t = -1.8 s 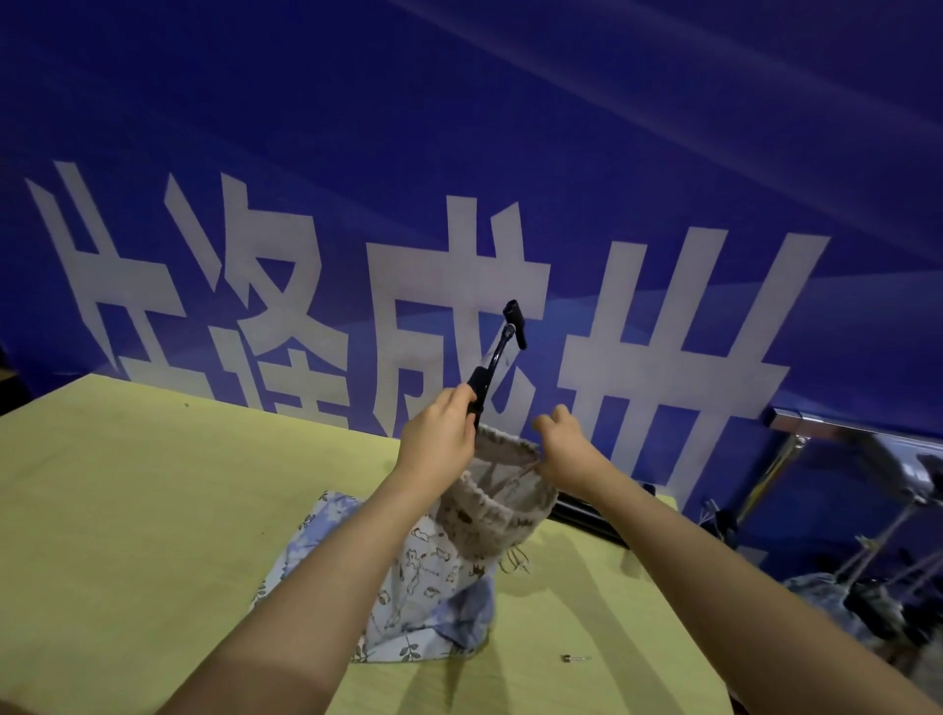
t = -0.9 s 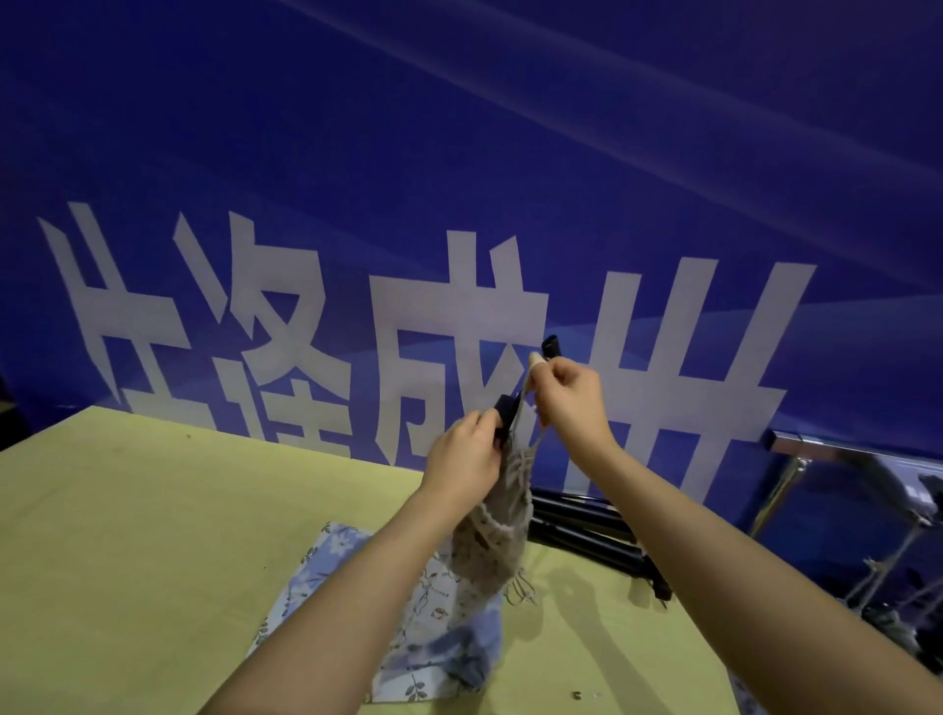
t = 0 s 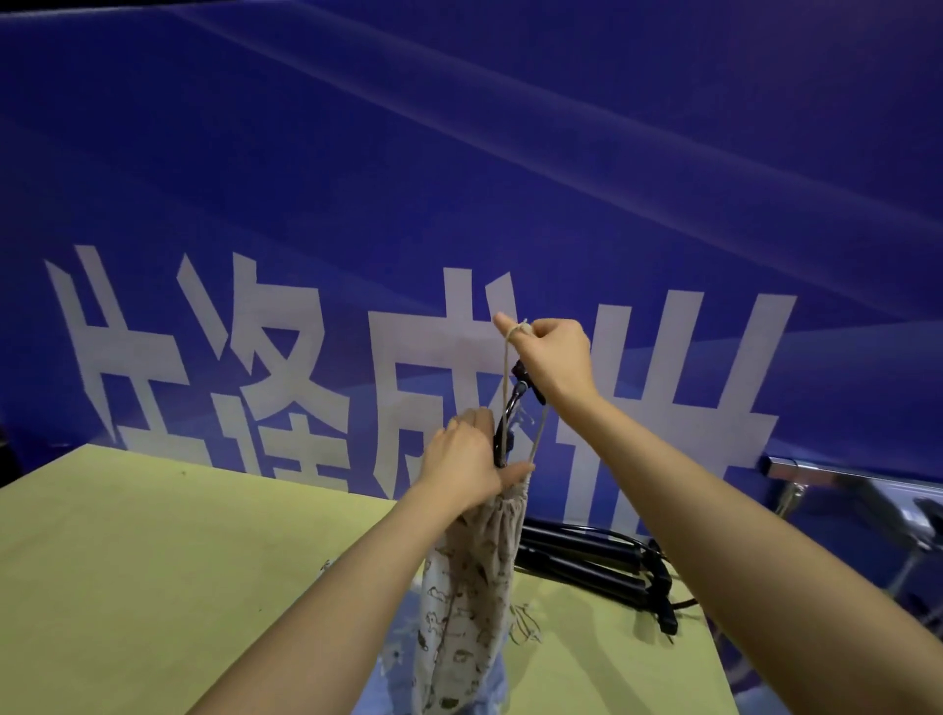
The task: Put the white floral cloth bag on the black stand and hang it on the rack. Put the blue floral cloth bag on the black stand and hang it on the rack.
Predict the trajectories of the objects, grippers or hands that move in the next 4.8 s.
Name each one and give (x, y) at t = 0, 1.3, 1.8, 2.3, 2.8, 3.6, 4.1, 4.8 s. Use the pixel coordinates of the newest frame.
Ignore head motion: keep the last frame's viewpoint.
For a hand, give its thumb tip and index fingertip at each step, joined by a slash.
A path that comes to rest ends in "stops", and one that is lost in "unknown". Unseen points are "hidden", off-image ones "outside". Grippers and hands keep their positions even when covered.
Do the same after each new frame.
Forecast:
cream patterned drawstring bag: (471, 590) (821, 654) outside outside outside outside outside outside
black hand pump: (504, 439) (752, 478) outside outside outside outside outside outside
left hand: (533, 457)/(493, 428) (831, 509)/(742, 483) outside outside outside outside outside (851, 611)/(876, 625)
right hand: (499, 312)/(530, 354) (860, 309)/(895, 351) outside outside outside outside outside (905, 620)/(916, 640)

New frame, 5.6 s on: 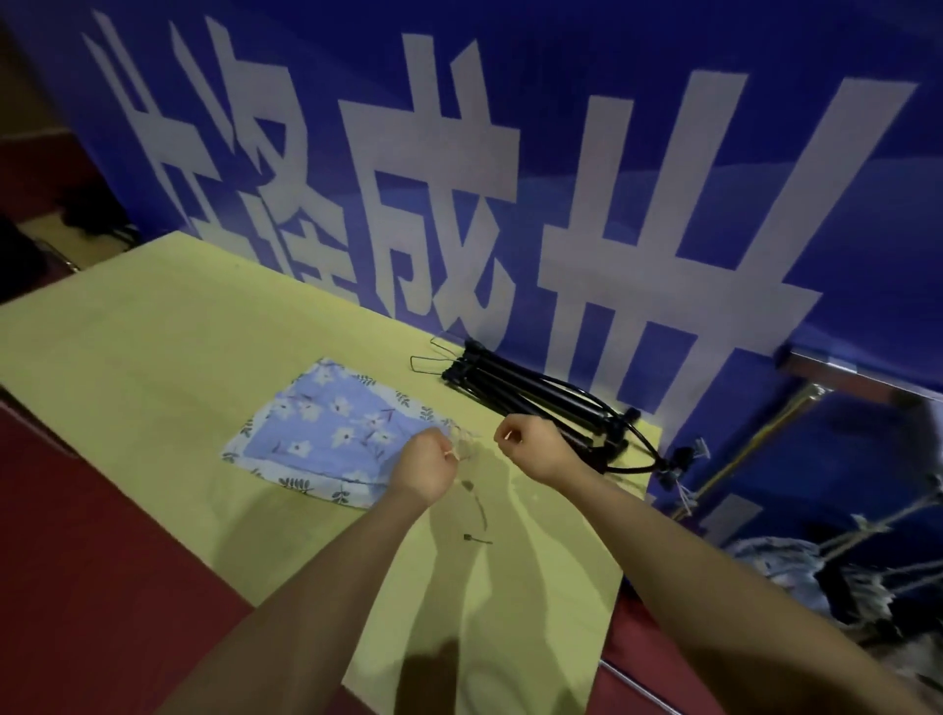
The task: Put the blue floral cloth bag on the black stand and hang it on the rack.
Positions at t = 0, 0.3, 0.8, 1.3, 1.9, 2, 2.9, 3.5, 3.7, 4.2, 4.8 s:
blue floral drawstring bag: (336, 427) (340, 434) (342, 435) (338, 426) (347, 410) (348, 410) (382, 440) (374, 424) (382, 425) (444, 460) (444, 457)
black hand pump with large nozzle: (516, 404) (516, 404) (516, 404) (516, 404) (516, 404) (516, 404) (516, 404) (516, 404) (516, 404) (523, 413) (519, 378)
small metal inflation needle: (476, 540) (476, 540) (476, 540) (476, 540) (476, 540) (476, 540) (469, 533) (422, 416) hidden hidden hidden
left hand: (447, 453)/(448, 451) (435, 473)/(401, 446) (404, 429)/(402, 442) (394, 418)/(392, 401) (380, 351)/(382, 337) (371, 362)/(377, 350) (399, 453)/(431, 401) (414, 417)/(432, 360) (416, 406)/(434, 352) (428, 384)/(446, 356) (415, 381)/(433, 370)
right hand: (503, 439)/(494, 443) (451, 468)/(438, 446) (424, 433)/(416, 429) (422, 405)/(409, 407) (409, 340)/(403, 341) (409, 343)/(405, 344) (470, 534)/(476, 528) (424, 415)/(427, 416) (444, 408)/(444, 409) (497, 412)/(519, 386) (509, 388)/(524, 370)

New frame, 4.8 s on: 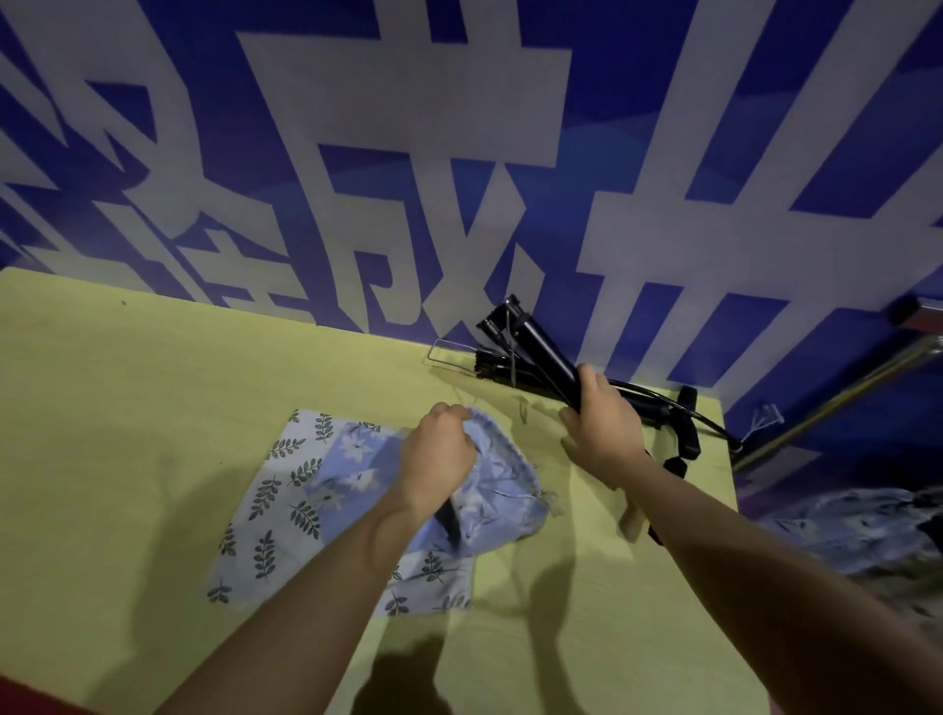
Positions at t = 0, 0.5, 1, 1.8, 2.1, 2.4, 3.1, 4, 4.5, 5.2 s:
blue floral drawstring bag: (479, 486) (466, 510) (368, 516) (432, 537) (431, 522) (435, 507) (422, 486) (390, 471) (404, 475) (389, 513)
black hand pump with large nozzle: (578, 391) (608, 490) (601, 602) (498, 498) (449, 466) (426, 448) (419, 459) (332, 431) (343, 446) (384, 487)
left hand: (454, 430)/(466, 405) (452, 475)/(448, 401) (463, 521)/(483, 434) (473, 464)/(441, 450) (449, 445)/(420, 436) (441, 439)/(411, 431) (386, 449)/(408, 377) (373, 369)/(393, 299) (359, 379)/(391, 293) (424, 331)/(425, 346)
right hand: (566, 405)/(577, 379) (587, 461)/(582, 415) (537, 528)/(534, 478) (538, 496)/(543, 465) (497, 502)/(514, 465) (514, 454)/(511, 459) (462, 361)/(478, 361) (459, 386)/(440, 367) (503, 328)/(509, 356) (521, 274)/(498, 263)

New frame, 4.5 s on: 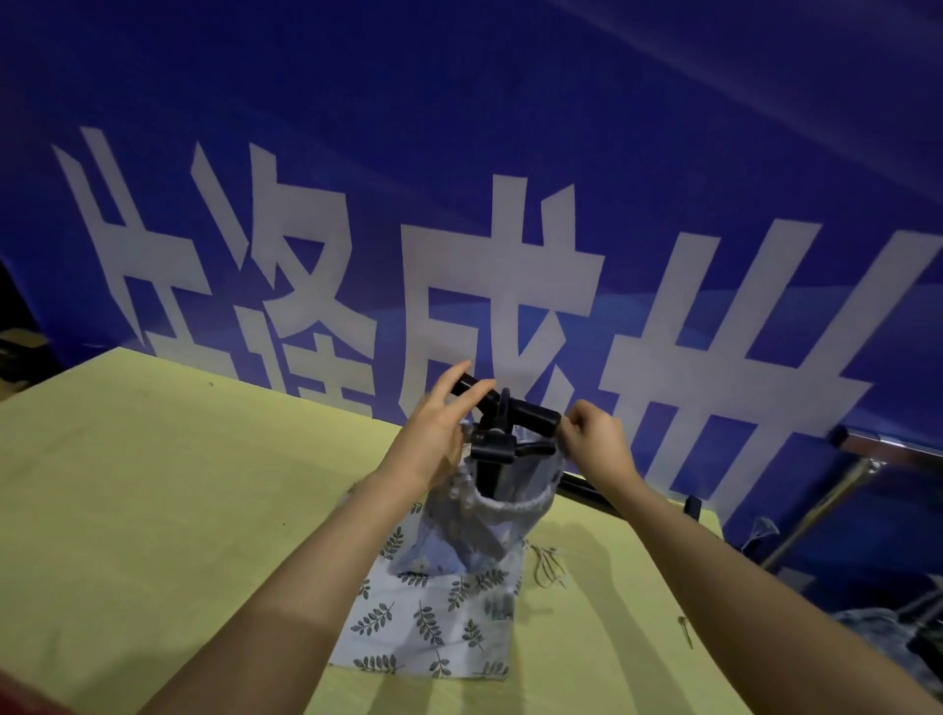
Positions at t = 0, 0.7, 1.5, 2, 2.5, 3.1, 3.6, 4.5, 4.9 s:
blue floral drawstring bag: (479, 516) (472, 533) (526, 510) (571, 504) (752, 608) outside outside outside outside
black hand pump with large nozzle: (494, 445) (524, 455) (563, 431) (626, 420) (810, 517) outside outside outside outside
left hand: (454, 438)/(489, 379) (519, 399)/(513, 412) (544, 384)/(532, 367) (651, 357)/(588, 344) (849, 459)/(836, 485) outside outside outside outside
right hand: (556, 413)/(561, 432) (577, 373)/(562, 366) (571, 262)/(601, 296) (643, 188)/(676, 253) (919, 241)/outside outside outside outside outside

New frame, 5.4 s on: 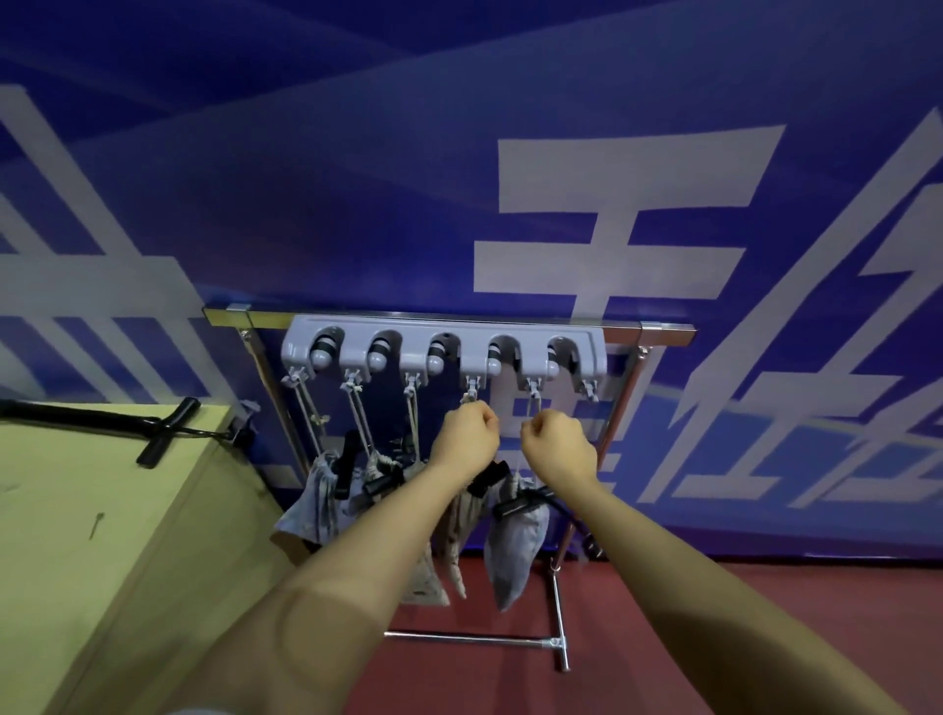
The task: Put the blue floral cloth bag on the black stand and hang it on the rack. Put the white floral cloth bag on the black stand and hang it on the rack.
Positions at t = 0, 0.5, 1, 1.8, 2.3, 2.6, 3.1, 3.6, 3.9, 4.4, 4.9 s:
small metal inflation needle: (96, 525) (96, 525) (96, 525) (96, 525) (96, 525) (96, 525) (96, 525) (96, 525) (95, 518) outside hidden
left hand: (489, 419)/(498, 428) (292, 447)/(304, 460) (6, 485)/(30, 486) outside outside outside outside outside outside outside outside
right hand: (532, 420)/(539, 443) (345, 446)/(344, 471) (91, 477)/(88, 498) outside outside outside outside (66, 484)/(89, 476) (99, 509)/(118, 507) outside (56, 422)/(80, 394)

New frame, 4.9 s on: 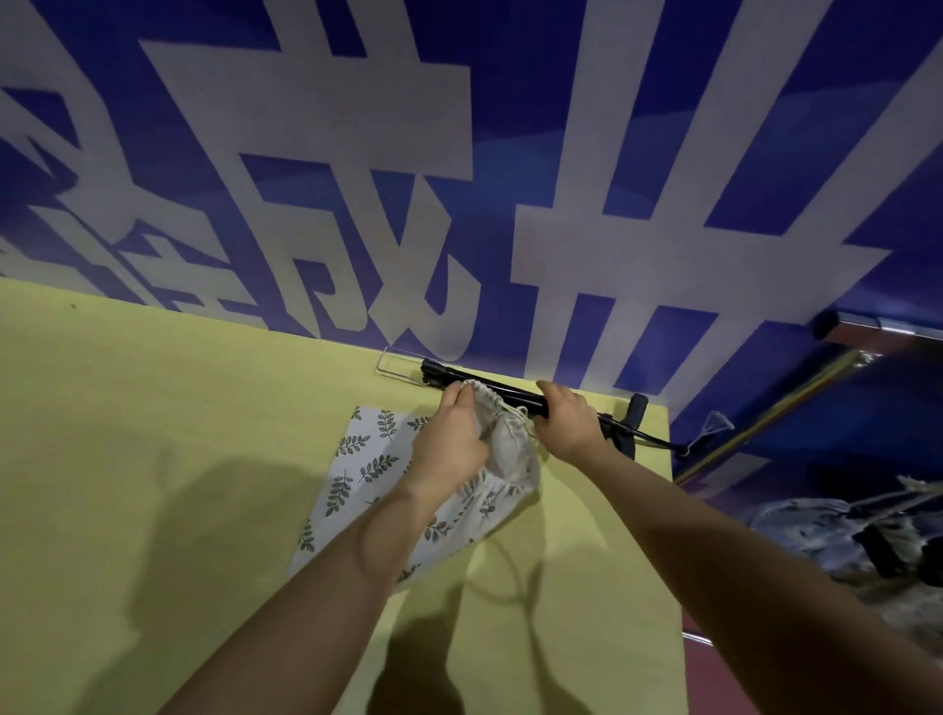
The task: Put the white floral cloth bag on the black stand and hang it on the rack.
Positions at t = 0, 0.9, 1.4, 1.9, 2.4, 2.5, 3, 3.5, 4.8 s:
white leaf-print drawstring bag: (390, 479) (396, 487) (390, 509) (394, 536) (392, 511) (394, 512) (380, 511) (384, 507) (434, 557)
black hand pump with thin hose: (516, 398) (558, 414) (609, 463) (611, 473) (619, 491) (609, 501) (594, 474) (557, 417) (496, 370)
left hand: (481, 435)/(469, 380) (482, 460)/(499, 405) (464, 455)/(445, 379) (483, 495)/(564, 419) (471, 473)/(494, 427) (484, 479)/(506, 416) (478, 493)/(503, 421) (503, 458)/(482, 426) (469, 445)/(444, 425)
right hand: (536, 413)/(540, 378) (560, 442)/(567, 410) (603, 500)/(609, 464) (611, 523)/(618, 484) (617, 536)/(616, 498) (608, 544)/(606, 510) (592, 482)/(582, 462) (537, 445)/(531, 423) (538, 368)/(530, 338)

